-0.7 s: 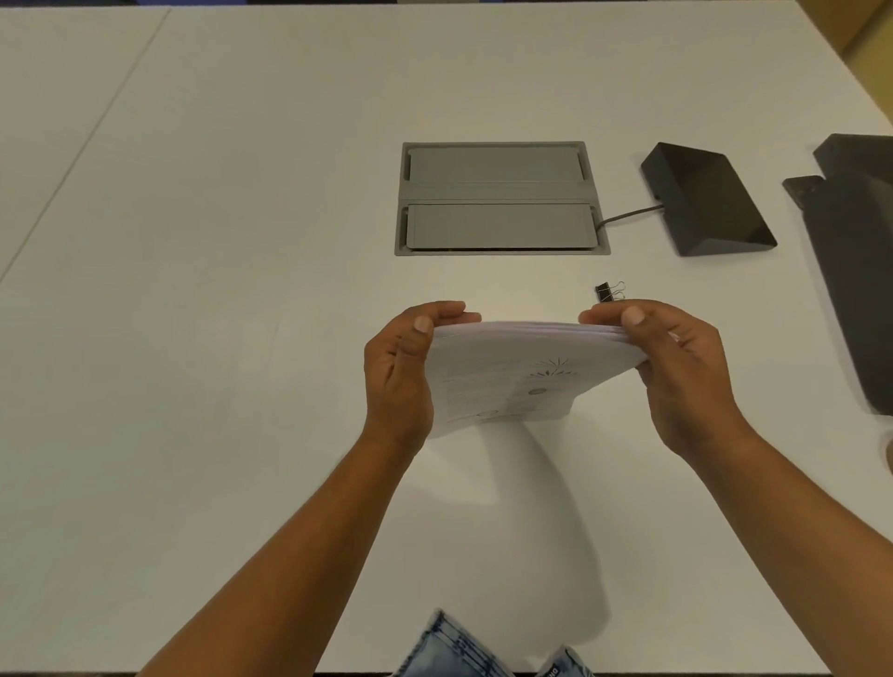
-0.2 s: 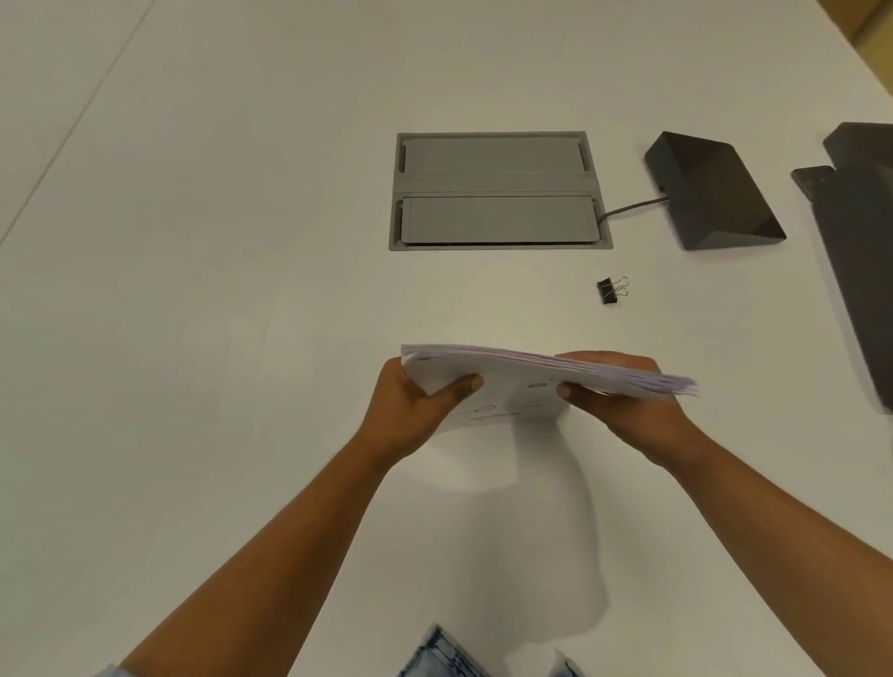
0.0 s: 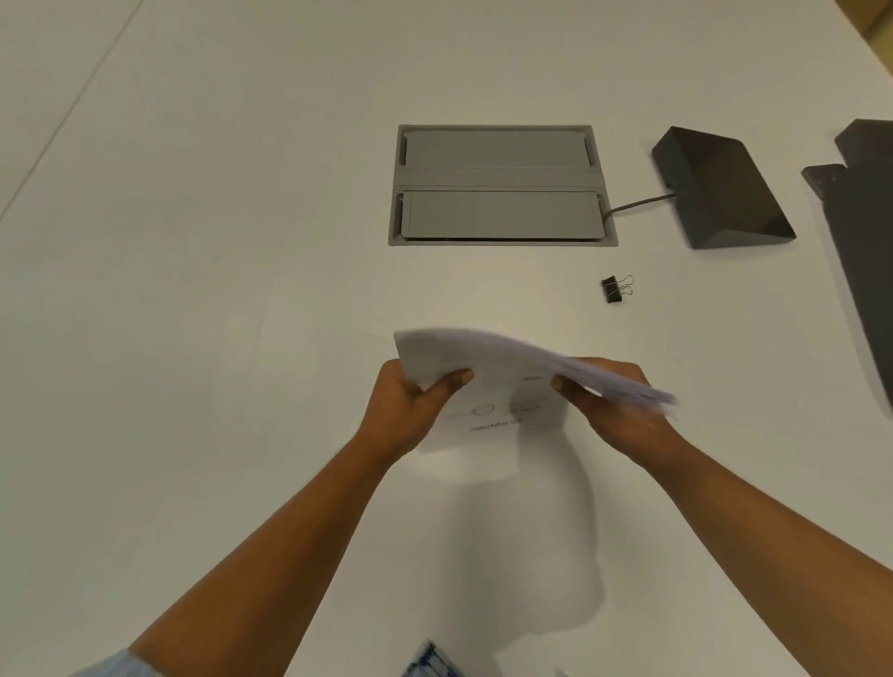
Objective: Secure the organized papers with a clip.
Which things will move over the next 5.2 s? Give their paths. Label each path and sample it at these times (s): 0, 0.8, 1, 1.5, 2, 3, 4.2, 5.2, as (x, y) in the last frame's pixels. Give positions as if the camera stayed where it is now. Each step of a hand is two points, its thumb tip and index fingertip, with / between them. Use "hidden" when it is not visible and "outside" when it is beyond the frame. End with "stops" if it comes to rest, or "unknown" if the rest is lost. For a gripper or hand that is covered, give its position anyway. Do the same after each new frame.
stack of printed papers: (502, 391) (497, 373) (490, 381) (516, 394) (523, 399) (483, 401) stops
black binder clip: (613, 289) (613, 289) (613, 289) (613, 289) (611, 287) (609, 282) (466, 287) (439, 294)
left hand: (466, 370)/(464, 353) (462, 384)/(450, 356) (455, 393)/(451, 367) (470, 407)/(472, 380) (443, 322)/(449, 309) (430, 314)/(435, 303) stops
right hand: (552, 375)/(549, 370) (546, 395)/(542, 412) (540, 408)/(541, 419) (559, 429)/(561, 400) (566, 426)/(553, 414) (627, 290)/(640, 287) (484, 300)/(481, 282) (455, 295)/(457, 291)

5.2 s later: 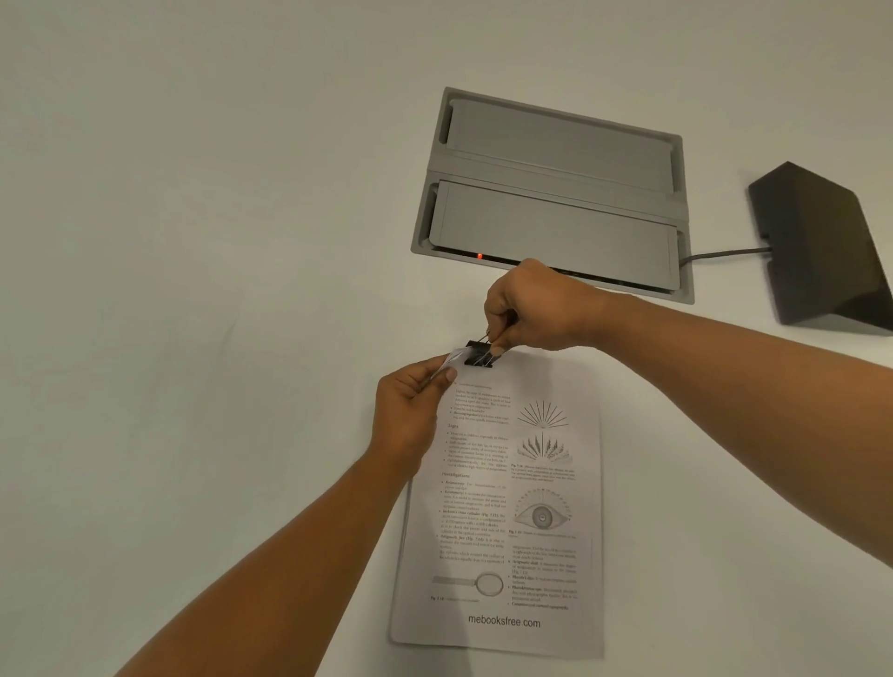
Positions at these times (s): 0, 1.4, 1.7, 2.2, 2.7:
stack of printed papers: (505, 498) (525, 431) (528, 419) stops
black binder clip: (479, 353) (508, 293) (508, 289) (494, 292) (497, 296)
left hand: (452, 371)/(458, 353) (451, 382)/(460, 369) (449, 391)/(438, 380) (454, 406)/(432, 380) (498, 457)/(464, 380)
right hand: (494, 348)/(499, 344) (590, 421)/(586, 413) (594, 411)/(614, 396) (591, 423)/(613, 386) (551, 461)/(585, 390)

